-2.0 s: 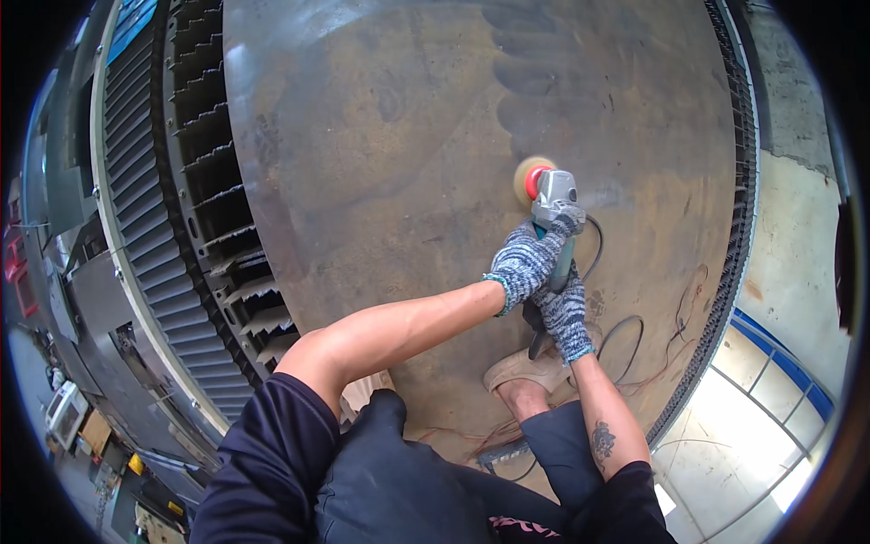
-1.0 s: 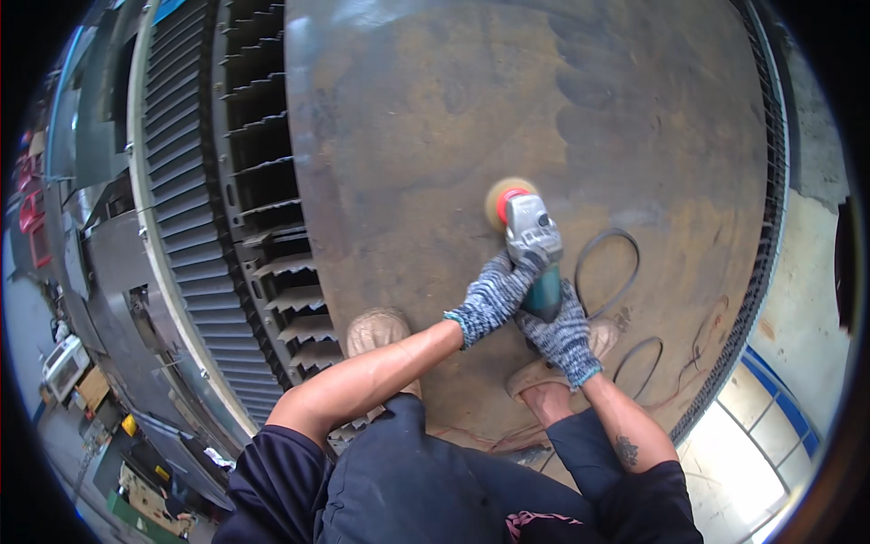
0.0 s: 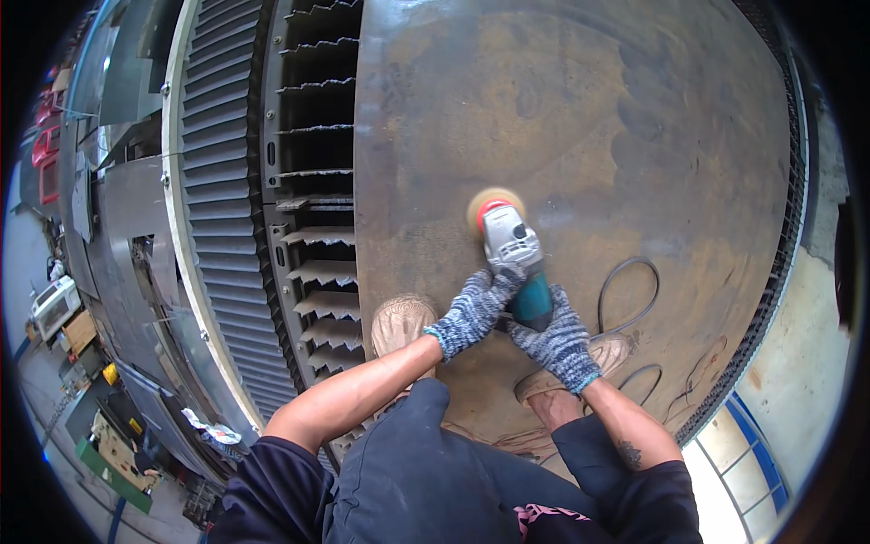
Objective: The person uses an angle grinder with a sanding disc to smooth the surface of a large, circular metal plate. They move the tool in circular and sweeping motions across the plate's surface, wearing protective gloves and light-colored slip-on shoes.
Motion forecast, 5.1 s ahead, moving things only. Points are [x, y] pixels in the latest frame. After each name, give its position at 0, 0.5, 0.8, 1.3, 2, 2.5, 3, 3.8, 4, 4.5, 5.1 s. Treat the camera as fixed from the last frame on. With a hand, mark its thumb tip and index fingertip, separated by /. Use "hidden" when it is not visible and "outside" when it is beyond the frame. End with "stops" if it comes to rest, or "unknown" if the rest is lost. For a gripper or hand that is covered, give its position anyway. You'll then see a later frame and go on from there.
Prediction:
teal angle grinder with sanding disc: [515, 258] [492, 256] [468, 251] [453, 259] [441, 204] [435, 169] [426, 128] [444, 111] [432, 64] [472, 75] [489, 50]
left hand: [521, 272]/[517, 271] [496, 273]/[493, 272] [474, 280]/[475, 272] [466, 289]/[459, 270] [432, 206]/[448, 206] [422, 170]/[444, 184] [405, 127]/[434, 145] [431, 89]/[439, 128] [414, 46]/[433, 94] [456, 56]/[462, 100] [476, 29]/[481, 79]
right hand: [509, 327]/[538, 294] [494, 327]/[521, 291] [481, 325]/[508, 283] [475, 327]/[500, 279] [452, 278]/[484, 232] [444, 248]/[478, 209] [428, 205]/[466, 173] [444, 175]/[478, 147] [426, 135]/[467, 114] [460, 143]/[487, 130] [470, 120]/[502, 115]

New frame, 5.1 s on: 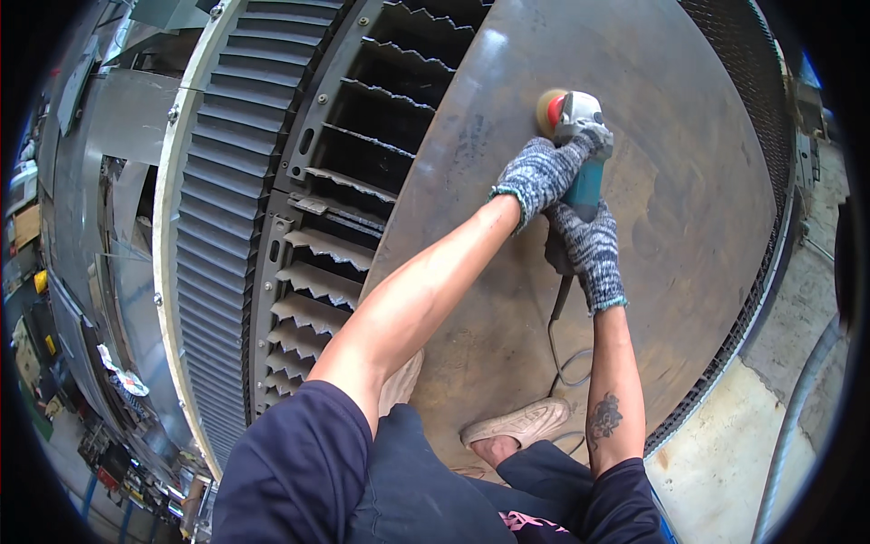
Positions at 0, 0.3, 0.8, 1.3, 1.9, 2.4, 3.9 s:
teal angle grinder with sanding disc: [582, 154] [557, 177] [551, 174] [529, 219] [543, 246] [510, 242] [536, 274]
left hand: [589, 138]/[555, 166] [571, 159]/[543, 186] [563, 160]/[534, 186] [541, 215]/[516, 231] [556, 248]/[529, 253] [521, 243]/[502, 252] [546, 275]/[530, 281]
right hand: [544, 206]/[561, 207] [531, 230]/[551, 221] [520, 231]/[543, 222] [503, 279]/[529, 263] [512, 299]/[536, 283] [486, 303]/[513, 283] [516, 331]/[541, 305]

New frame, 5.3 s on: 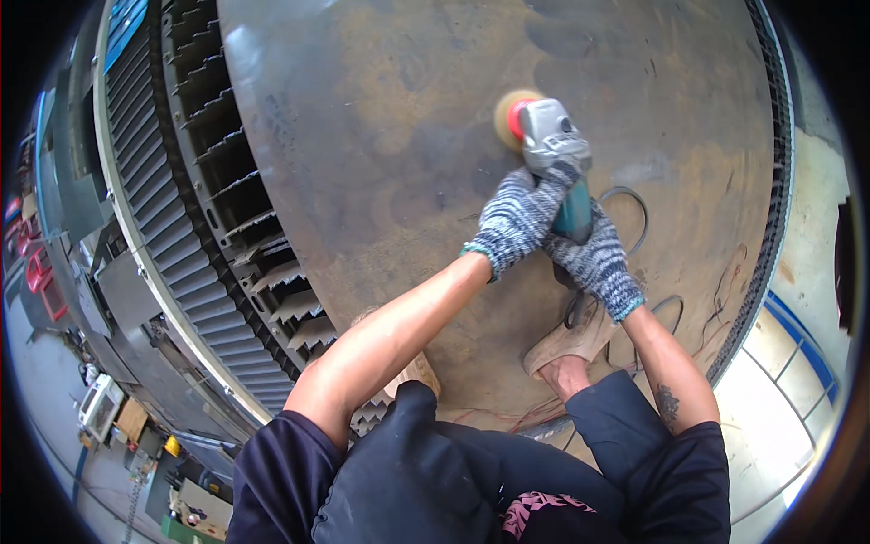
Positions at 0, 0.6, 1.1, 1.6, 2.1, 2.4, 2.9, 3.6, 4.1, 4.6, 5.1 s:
teal angle grinder with sanding disc: [560, 166] [555, 147] [561, 135] [582, 159] [555, 132] [557, 123] [545, 77] [539, 29] [462, 26] [388, 47] [511, 36]
left hand: [563, 168]/[549, 186] [567, 148]/[545, 180] [579, 129]/[553, 147] [578, 259]/[569, 238] [592, 230]/[580, 216] [599, 219]/[591, 213] [594, 162]/[585, 165] [577, 100]/[574, 112] [515, 100]/[523, 116] [459, 113]/[472, 123] [542, 116]/[538, 133]
right hand: [540, 239]/[559, 212] [546, 219]/[566, 191] [545, 200]/[567, 176] [559, 190]/[594, 176] [528, 126]/[580, 97] [535, 106]/[593, 83] [521, 50]/[588, 27] [501, 3]/outside [421, 10]/outside [341, 42]/outside [473, 9]/outside

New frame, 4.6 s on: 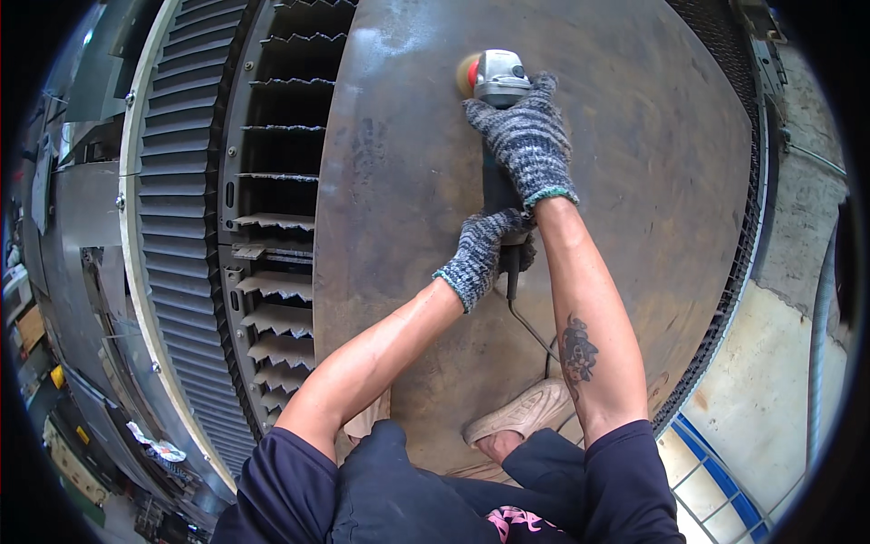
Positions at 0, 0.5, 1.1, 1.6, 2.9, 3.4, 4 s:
teal angle grinder with sanding disc: [500, 133] [582, 169] [476, 171] [592, 210] [556, 238] [455, 251] [534, 264]
left hand: [526, 212]/[526, 221] [579, 238]/[566, 246] [501, 258]/[504, 263] [583, 276]/[571, 278] [547, 313]/[543, 315] [479, 334]/[492, 326] [521, 341]/[522, 342]
right hand: [475, 109]/[552, 80] [568, 136]/[634, 147] [450, 154]/[526, 119] [581, 180]/[636, 190] [544, 214]/[598, 206] [431, 249]/[496, 202] [524, 243]/[572, 236]

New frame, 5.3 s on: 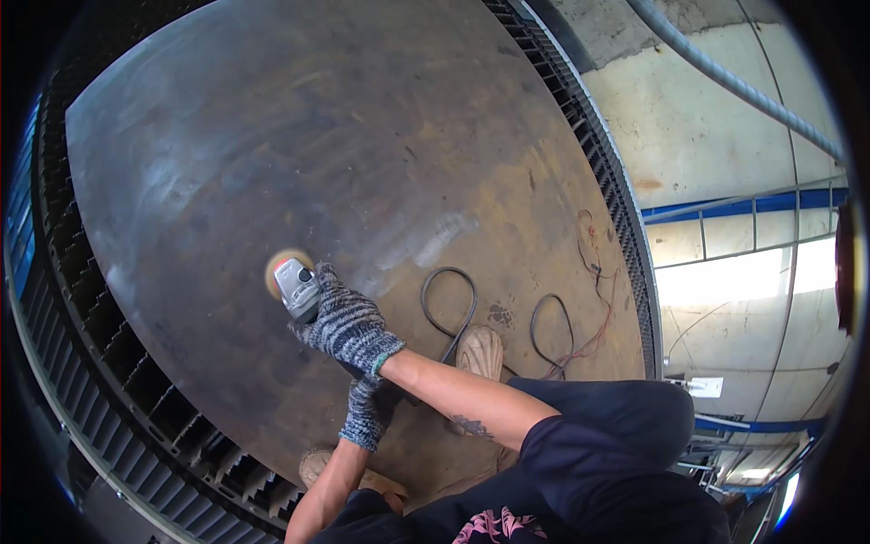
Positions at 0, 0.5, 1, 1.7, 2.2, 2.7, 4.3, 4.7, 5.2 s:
teal angle grinder with sanding disc: [324, 320] [335, 276] [317, 267] [694, 284] [708, 264] [677, 263] [523, 301] [334, 377] [341, 407]
power strip with tangled red and black cords: [560, 364] [560, 364] [560, 364] [567, 433] [590, 456] [602, 462] hidden hidden hidden
left hand: [374, 374]/[384, 362] [363, 332]/[360, 299] [371, 362]/[336, 283] [695, 280]/[667, 247] [712, 276]/[691, 257] [679, 289]/[657, 268] [550, 343]/[513, 327] [407, 375]/[387, 365] [348, 427]/[352, 387]
right hand: [297, 323]/[326, 263] [400, 293]/[409, 246] [564, 349]/[576, 328] [548, 406]/[558, 394] [599, 442]/[601, 441] [578, 480]/[579, 475] [534, 309]/[515, 302] [345, 396]/[329, 361] [345, 410]/[329, 383]

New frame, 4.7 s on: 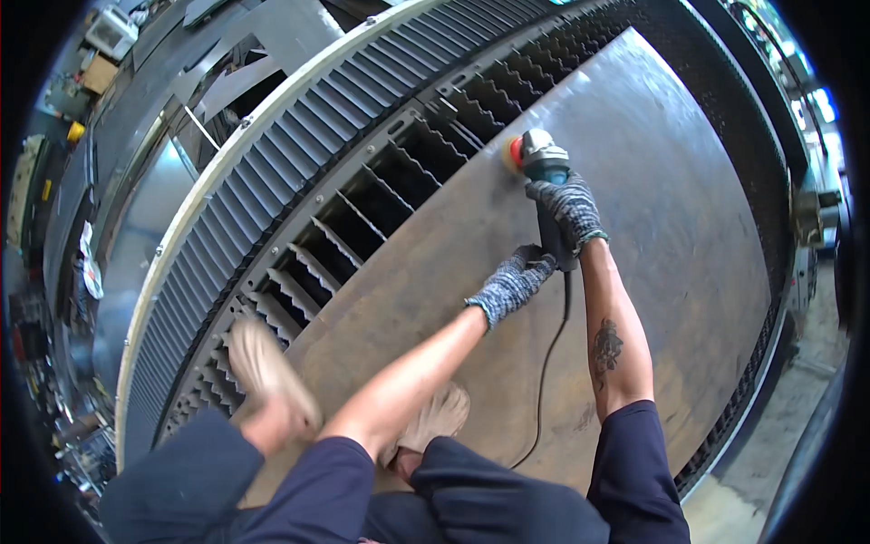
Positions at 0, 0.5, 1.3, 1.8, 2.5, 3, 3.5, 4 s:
teal angle grinder with sanding disc: [549, 190] [517, 200] [440, 286] [508, 218] [496, 244] [435, 292] [472, 276] [540, 238]
left hand: [552, 262]/[541, 259] [514, 192]/[527, 218] [441, 304]/[446, 308] [503, 224]/[509, 243] [485, 247]/[491, 267] [436, 304]/[444, 307] [469, 302]/[472, 305] [531, 245]/[517, 260]
right hand: [536, 198]/[554, 193] [519, 199]/[539, 190] [436, 305]/[462, 277] [501, 241]/[525, 217] [483, 253]/[518, 237] [432, 311]/[461, 282] [467, 316]/[491, 278] [521, 268]/[542, 242]

